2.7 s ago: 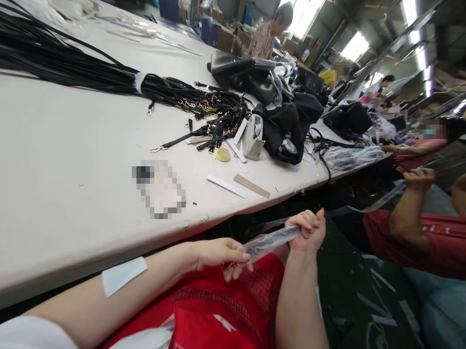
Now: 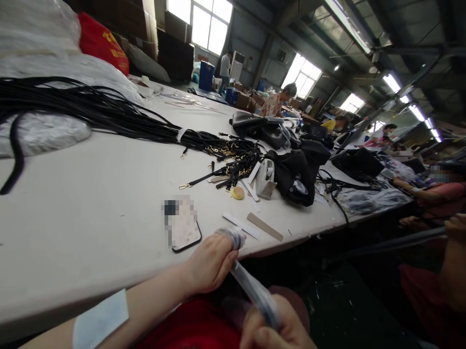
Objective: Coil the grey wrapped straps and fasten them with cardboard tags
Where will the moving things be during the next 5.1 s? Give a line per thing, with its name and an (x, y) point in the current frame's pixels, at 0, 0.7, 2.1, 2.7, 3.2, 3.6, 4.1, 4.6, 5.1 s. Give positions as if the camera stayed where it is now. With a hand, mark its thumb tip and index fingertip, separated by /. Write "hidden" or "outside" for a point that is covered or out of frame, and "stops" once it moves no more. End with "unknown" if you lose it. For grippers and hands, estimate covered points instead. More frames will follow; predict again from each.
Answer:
grey plastic-wrapped strap: (242, 267) (236, 252) (244, 240) (236, 236) (249, 257) (247, 317) (247, 297) (253, 280) (240, 281)
left hand: (240, 257)/(237, 260) (234, 223)/(249, 242) (243, 236)/(251, 238) (234, 249)/(247, 233) (248, 282)/(244, 276) (250, 316)/(229, 322) (256, 310)/(251, 316) (250, 284)/(262, 280) (246, 268)/(247, 292)

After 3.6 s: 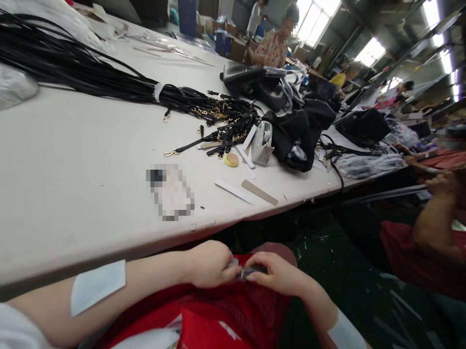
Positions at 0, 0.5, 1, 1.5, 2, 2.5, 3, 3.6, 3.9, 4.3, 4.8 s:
grey plastic-wrapped strap: (239, 270) (239, 256) (244, 242) (232, 243) (247, 234) (252, 233) (253, 234) (239, 239) (234, 262) (218, 288) (212, 287)
left hand: (242, 270)/(222, 276) (246, 268)/(242, 271) (240, 246)/(253, 242) (237, 232)/(239, 252) (246, 241)/(245, 242) (250, 253)/(250, 252) (250, 251)/(254, 245) (242, 228)/(245, 223) (238, 236)/(243, 239) (228, 264)/(231, 270) (226, 267)/(234, 268)
right hand: (248, 279)/(245, 277) (248, 255)/(242, 252) (255, 244)/(241, 250) (245, 249)/(235, 255) (254, 239)/(248, 234) (259, 245)/(251, 239) (258, 249)/(252, 234) (238, 254)/(237, 241) (239, 265)/(232, 259) (224, 287)/(217, 280) (215, 281)/(204, 289)

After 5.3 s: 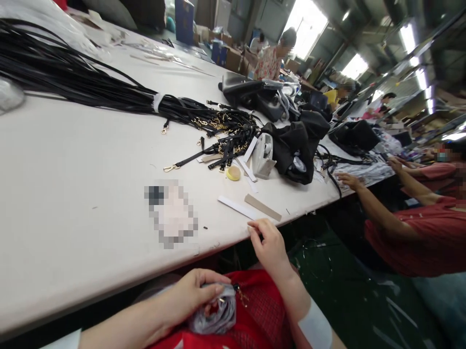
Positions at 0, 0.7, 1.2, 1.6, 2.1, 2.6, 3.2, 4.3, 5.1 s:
grey plastic-wrapped strap: (216, 310) (222, 297) (223, 301) (226, 296) (227, 297) (222, 306) (222, 303) (219, 320) (226, 325)
white-faced cardboard tag: hidden hidden hidden hidden hidden hidden (258, 199) hidden (235, 288)
brown cardboard strip: (263, 207) (258, 204) (260, 205) (255, 207) (258, 199) (255, 205) (253, 204) (259, 209) (259, 209)
left hand: (230, 289)/(231, 288) (229, 280)/(231, 289) (231, 283)/(232, 289) (234, 281)/(233, 287) (237, 280)/(236, 289) (235, 284)/(236, 291) (235, 283)/(236, 288) (238, 293)/(238, 295) (240, 301)/(234, 316)
right hand: (251, 230)/(247, 228) (263, 210)/(262, 208) (275, 207)/(273, 206) (264, 211)/(263, 206) (263, 207)/(259, 210) stops

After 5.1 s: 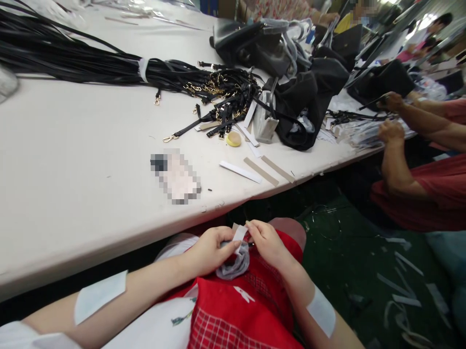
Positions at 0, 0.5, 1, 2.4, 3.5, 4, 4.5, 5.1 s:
grey plastic-wrapped strap: (233, 260) (236, 231) (234, 258) (235, 254) hidden hidden (243, 192) (238, 176)
white-faced cardboard tag: (239, 235) (237, 207) (244, 229) (242, 235) hidden hidden (234, 191) (241, 172)
left hand: (243, 243)/(239, 254) (239, 214)/(242, 218) (244, 237)/(246, 242) (249, 240)/(245, 244) unknown
right hand: (245, 225)/(244, 237) (233, 238)/(230, 224) (252, 222)/(240, 234) (251, 242)/(239, 235) (276, 110)/(271, 123) (268, 115)/(268, 120) (270, 128)/(269, 139) (246, 178)/(248, 191)

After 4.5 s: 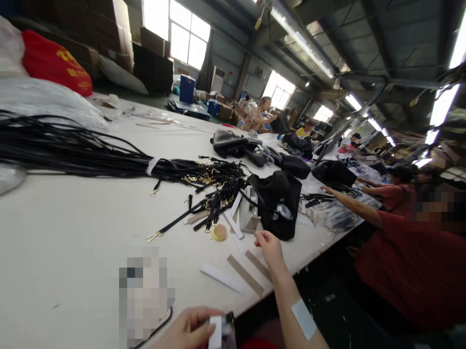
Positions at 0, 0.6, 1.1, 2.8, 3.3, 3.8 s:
grey plastic-wrapped strap: (226, 333) (222, 305) (235, 309) hidden hidden hidden
white-faced cardboard tag: (216, 332) (226, 299) (236, 300) hidden hidden hidden
black strap with gold clasp: (249, 201) (249, 201) (249, 201) (255, 178) (230, 129) (204, 198)
left hand: (225, 317)/(230, 312) (227, 299)/(230, 284) (237, 312)/(243, 288) unknown
right hand: (255, 231)/(255, 239) (230, 312)/(231, 329) (233, 309)/(230, 316) (257, 180)/(259, 182) (228, 128)/(228, 135) (218, 182)/(224, 178)

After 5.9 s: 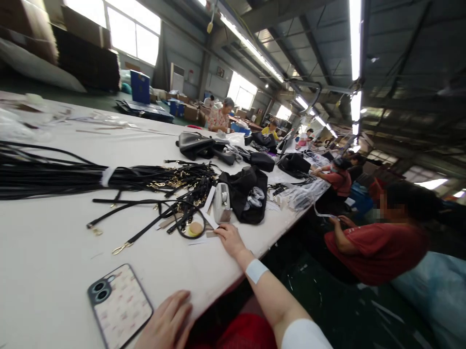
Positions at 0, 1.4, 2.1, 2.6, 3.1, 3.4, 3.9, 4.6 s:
brown cardboard strip: (213, 233) (225, 235) stops
phone in pink patterned case: (120, 306) (144, 266) (158, 228) stops
black strap with gold clasp: (177, 206) (177, 206) (177, 206) (177, 206) (163, 243) (124, 258) outside (166, 298)
left hand: (190, 325)/(192, 311) (144, 302)/(128, 258) (154, 244)/(149, 231) (169, 265)/(177, 250) (147, 254)/(158, 267) (1, 236)/(18, 240) outside (115, 316)/(112, 324)
right hand: (219, 236)/(214, 233) (184, 239)/(180, 233) (189, 236)/(183, 234) (175, 261)/(167, 267) (177, 260)/(174, 252) (135, 293)/(141, 306) (188, 276)/(199, 283) unknown

